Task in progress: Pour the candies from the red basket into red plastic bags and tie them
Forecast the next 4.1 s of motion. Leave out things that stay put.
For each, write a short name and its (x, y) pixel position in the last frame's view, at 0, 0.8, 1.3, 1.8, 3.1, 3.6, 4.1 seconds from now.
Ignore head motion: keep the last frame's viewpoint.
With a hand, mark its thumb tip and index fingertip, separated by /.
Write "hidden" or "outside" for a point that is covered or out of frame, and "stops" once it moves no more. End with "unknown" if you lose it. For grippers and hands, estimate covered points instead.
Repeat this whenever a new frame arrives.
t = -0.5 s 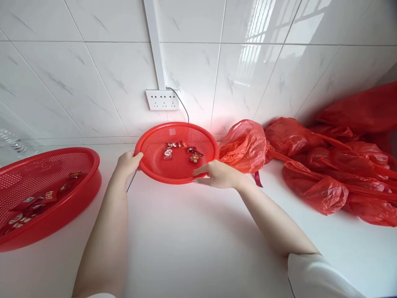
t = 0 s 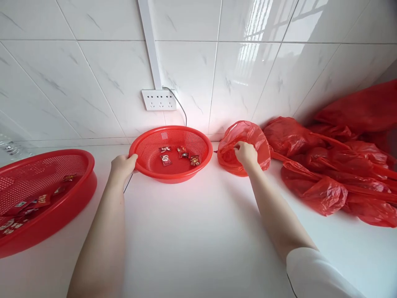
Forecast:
empty red plastic bag: (241, 149) (206, 180) (216, 157) (201, 211) (199, 185) (207, 193) (199, 209)
left hand: (138, 158)/(139, 162) (208, 187)/(201, 150) (166, 173)/(163, 175) (206, 182)/(198, 179) (180, 197)/(184, 201) (190, 202)/(189, 204) (182, 212)/(175, 218)
right hand: (237, 148)/(236, 146) (231, 155)/(240, 154) (256, 139)/(255, 133) (242, 175)/(238, 176) (216, 186)/(215, 184) (206, 193)/(203, 201) unknown

